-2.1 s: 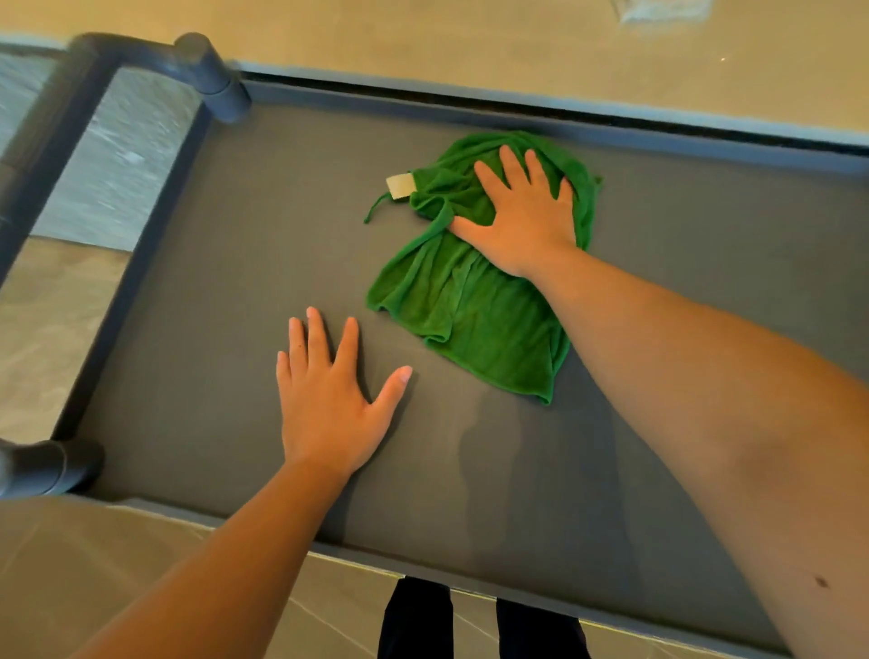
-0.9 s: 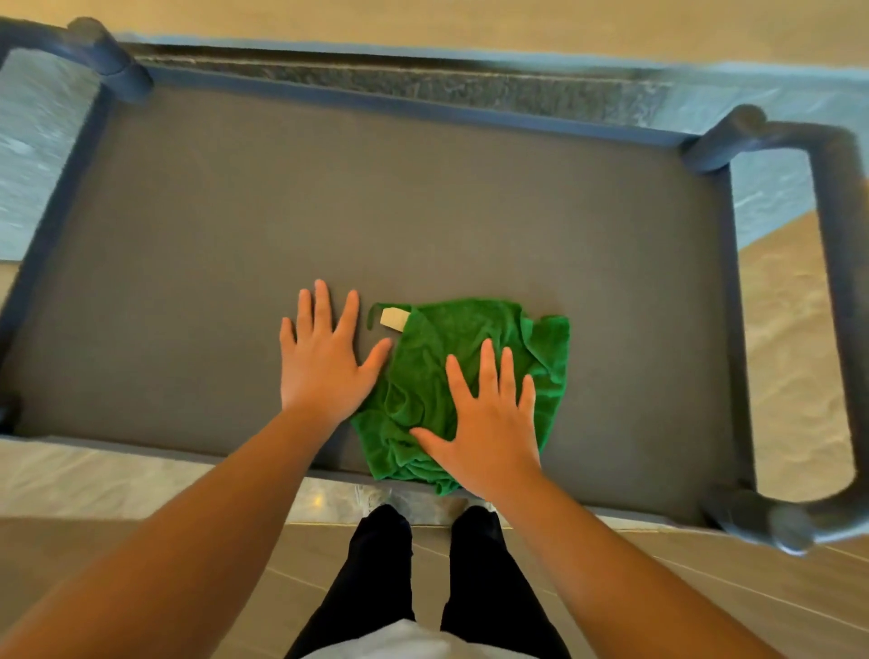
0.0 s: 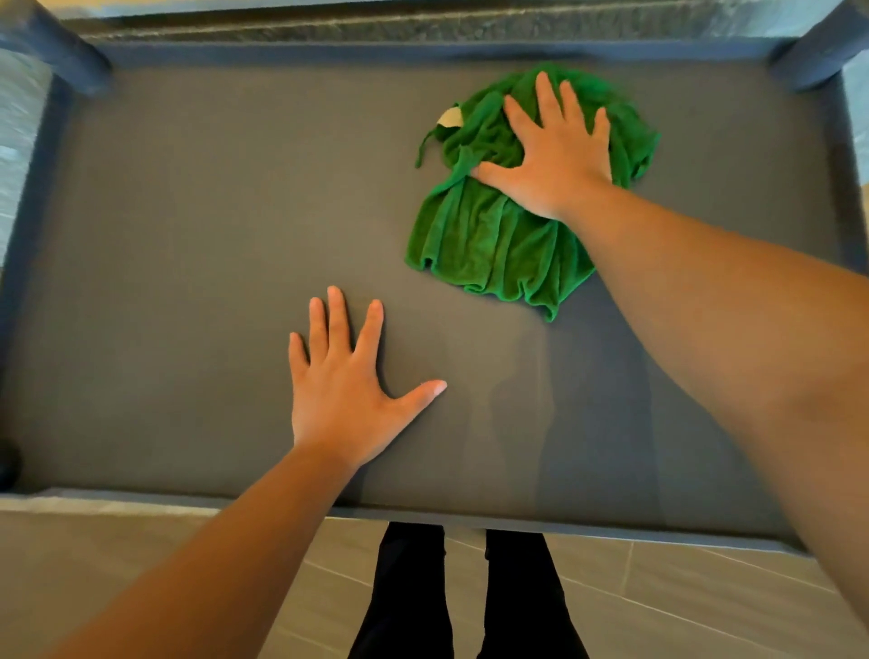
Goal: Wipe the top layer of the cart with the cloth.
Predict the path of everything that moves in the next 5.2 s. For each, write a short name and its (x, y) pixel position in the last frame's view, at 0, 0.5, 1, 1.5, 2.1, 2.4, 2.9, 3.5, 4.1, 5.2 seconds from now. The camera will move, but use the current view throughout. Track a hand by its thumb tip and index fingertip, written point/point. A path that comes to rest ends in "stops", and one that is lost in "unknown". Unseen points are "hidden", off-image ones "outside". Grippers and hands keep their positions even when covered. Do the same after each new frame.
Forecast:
green cleaning cloth: (527, 193) (560, 415) (578, 420) (587, 298) (598, 192) (602, 221) (605, 366) (629, 394) (674, 179) (712, 424)
left hand: (439, 378)/(371, 297) (420, 361)/(362, 301) (513, 355)/(442, 286) (536, 353)/(445, 280) (525, 343)/(447, 284) (519, 339)/(444, 290) (512, 337)/(445, 279) (571, 346)/(478, 286) (570, 354)/(477, 305) (563, 352)/(499, 294)
right hand: (470, 169)/(507, 102) (532, 490)/(531, 380) (523, 441)/(558, 352) (533, 273)/(573, 207) (536, 173)/(584, 102) (542, 263)/(575, 165) (557, 419)/(588, 306) (575, 400)/(634, 316) (629, 127)/(686, 73) (657, 507)/(752, 403)

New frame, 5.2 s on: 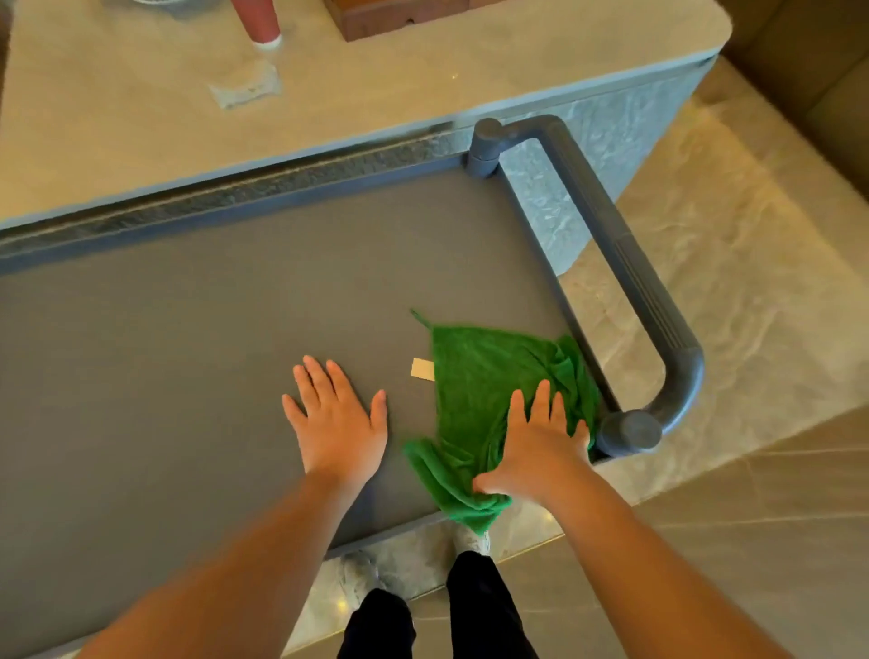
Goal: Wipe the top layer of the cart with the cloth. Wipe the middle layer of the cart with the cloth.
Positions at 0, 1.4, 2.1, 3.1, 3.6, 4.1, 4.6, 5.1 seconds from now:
green cleaning cloth: (496, 408) (470, 244) (494, 413) (373, 543) (372, 635) outside outside (329, 622)
left hand: (381, 392)/(326, 364) (479, 403)/(415, 373) (447, 398)/(399, 355) (367, 564)/(369, 562) outside outside outside (363, 623)/(340, 570)
right hand: (476, 483)/(520, 384) (427, 244)/(457, 199) (441, 485)/(474, 404) (376, 513)/(359, 516) outside/(380, 620) outside outside (332, 641)/(345, 580)

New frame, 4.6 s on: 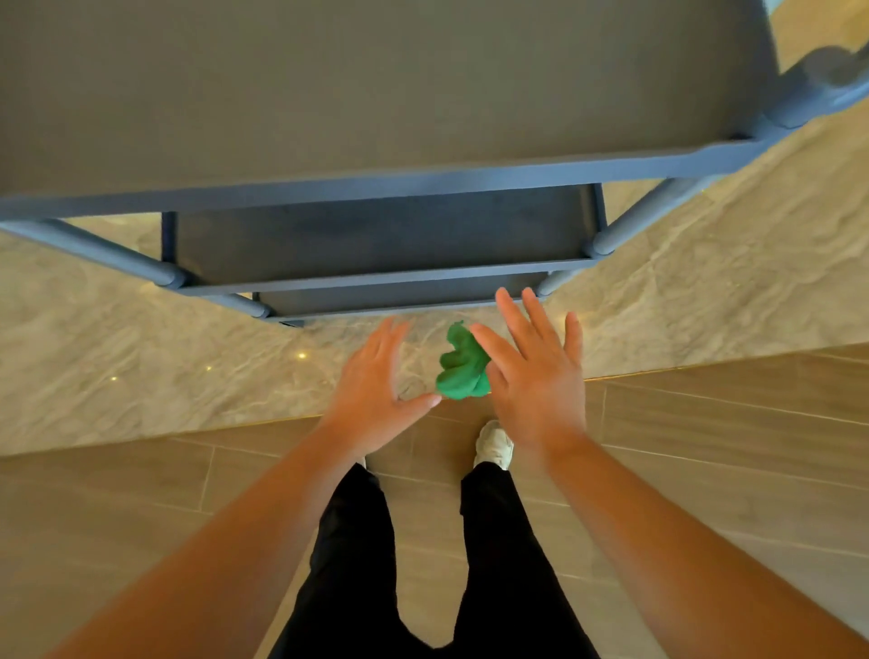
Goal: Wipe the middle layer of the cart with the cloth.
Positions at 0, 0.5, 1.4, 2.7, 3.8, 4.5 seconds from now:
green cleaning cloth: (463, 364) (391, 299) (417, 244) (441, 214) (466, 209) (478, 220)
left hand: (441, 393)/(407, 313) (419, 319)/(401, 277) (360, 200)/(350, 163) (424, 147)/(431, 108) (471, 254)/(450, 200) (464, 250)/(438, 204)
right hand: (499, 357)/(481, 330) (401, 291)/(418, 249) (405, 193)/(413, 153) (501, 190)/(495, 181) (445, 241)/(470, 195) (476, 244)/(481, 220)

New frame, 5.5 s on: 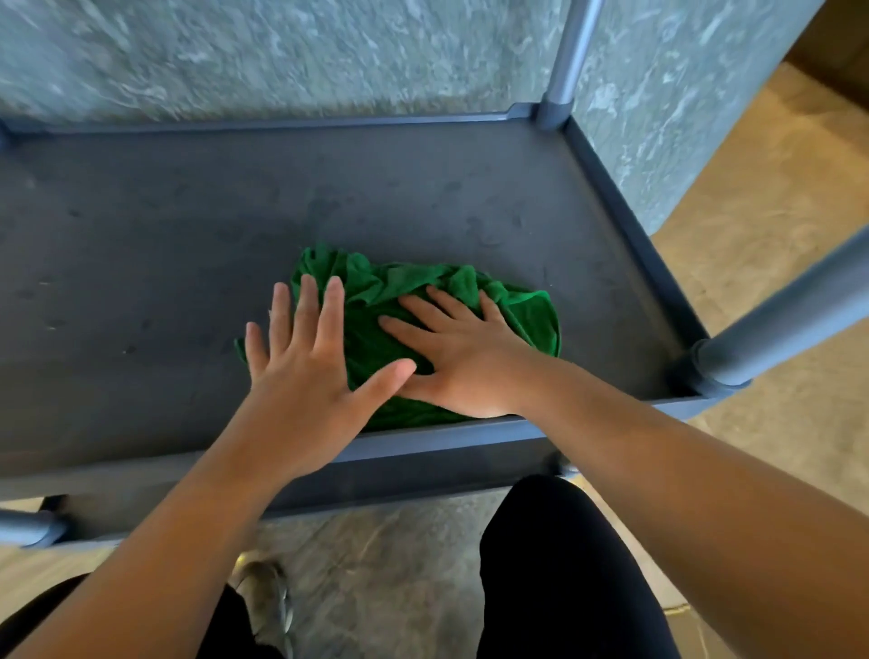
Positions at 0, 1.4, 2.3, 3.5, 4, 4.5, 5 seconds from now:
green cleaning cloth: (407, 326) (514, 294) (487, 314) (452, 275) (425, 299) (487, 168) (447, 189)
left hand: (404, 360)/(331, 271) (493, 383)/(419, 273) (479, 340)/(394, 252) (472, 371)/(388, 264) (480, 399)/(406, 285) (484, 376)/(412, 277) (481, 360)/(402, 268)
right hand: (383, 375)/(381, 310) (444, 264)/(479, 223) (448, 386)/(443, 295) (387, 347)/(385, 266) (383, 325)/(382, 268) (437, 164)/(486, 141) (396, 225)/(418, 177)

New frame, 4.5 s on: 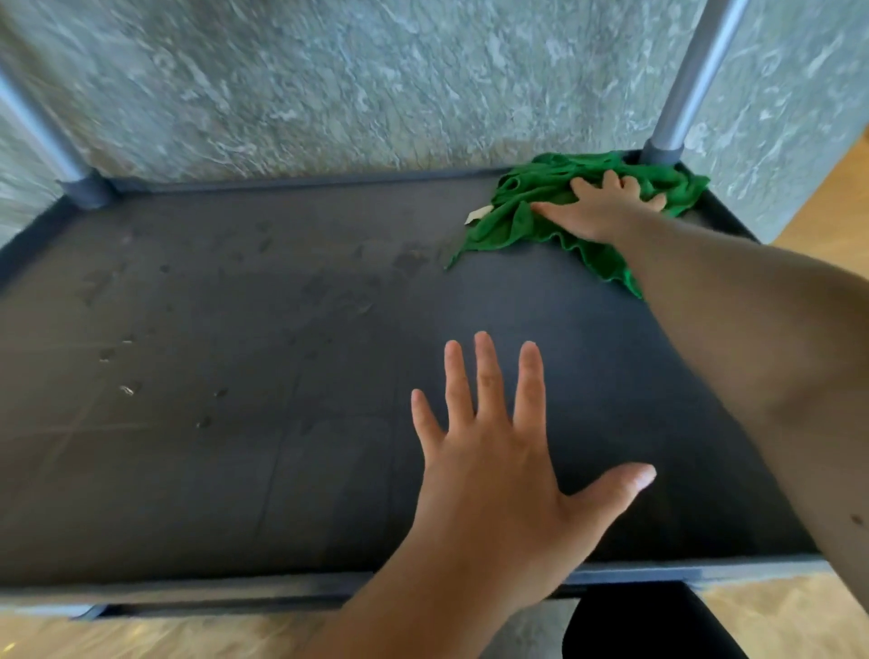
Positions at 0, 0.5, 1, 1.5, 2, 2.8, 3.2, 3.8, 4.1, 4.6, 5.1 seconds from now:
green cleaning cloth: (581, 211) (541, 233) (522, 274) (501, 319) (491, 293) (434, 341) (422, 256) (427, 256) (433, 287) (410, 359) (351, 296)
left hand: (645, 466)/(535, 334) (638, 444)/(520, 323) (628, 397)/(498, 284) (645, 415)/(524, 300) (377, 399)/(281, 336) (415, 415)/(317, 340) (434, 419)/(334, 336) (427, 399)/(318, 318) (410, 402)/(309, 324) (393, 401)/(313, 328) (406, 393)/(320, 331)
right hand: (528, 207)/(576, 183) (487, 273)/(506, 221) unknown

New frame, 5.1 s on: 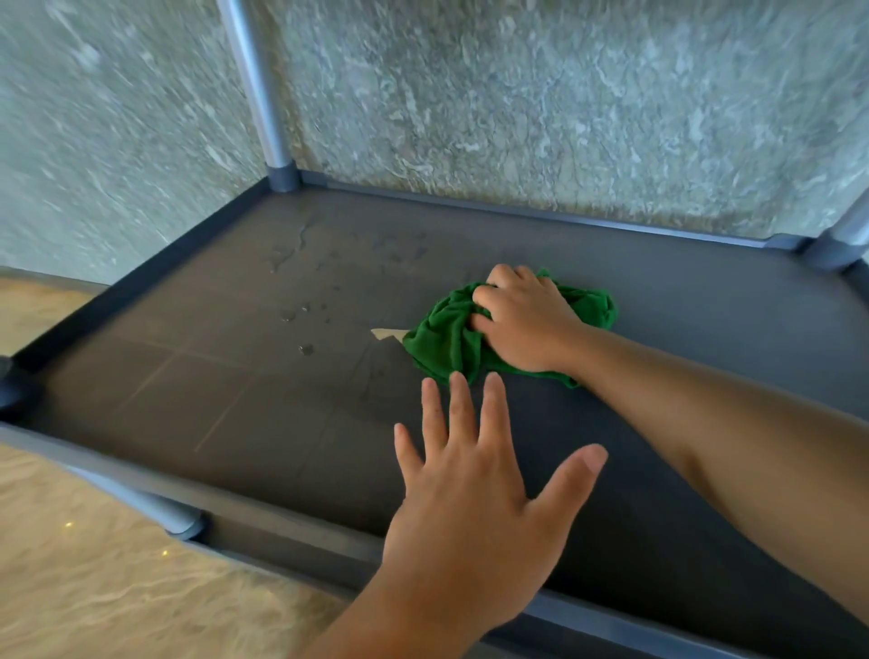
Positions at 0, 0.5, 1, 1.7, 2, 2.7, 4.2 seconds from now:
green cleaning cloth: (500, 326) (498, 266) (493, 294) (497, 361) (475, 311) (481, 243) (466, 418)
left hand: (595, 451)/(494, 357) (585, 445)/(482, 358) (584, 441)/(472, 344) (591, 444)/(479, 349) (575, 434)/(473, 352) (579, 423)/(477, 348) (318, 386)/(270, 320)
right hand: (467, 313)/(484, 316) (473, 244)/(481, 234) (435, 320)/(446, 271) (457, 365)/(465, 363) (437, 297)/(455, 305) (451, 223)/(468, 245) (436, 451)/(482, 344)

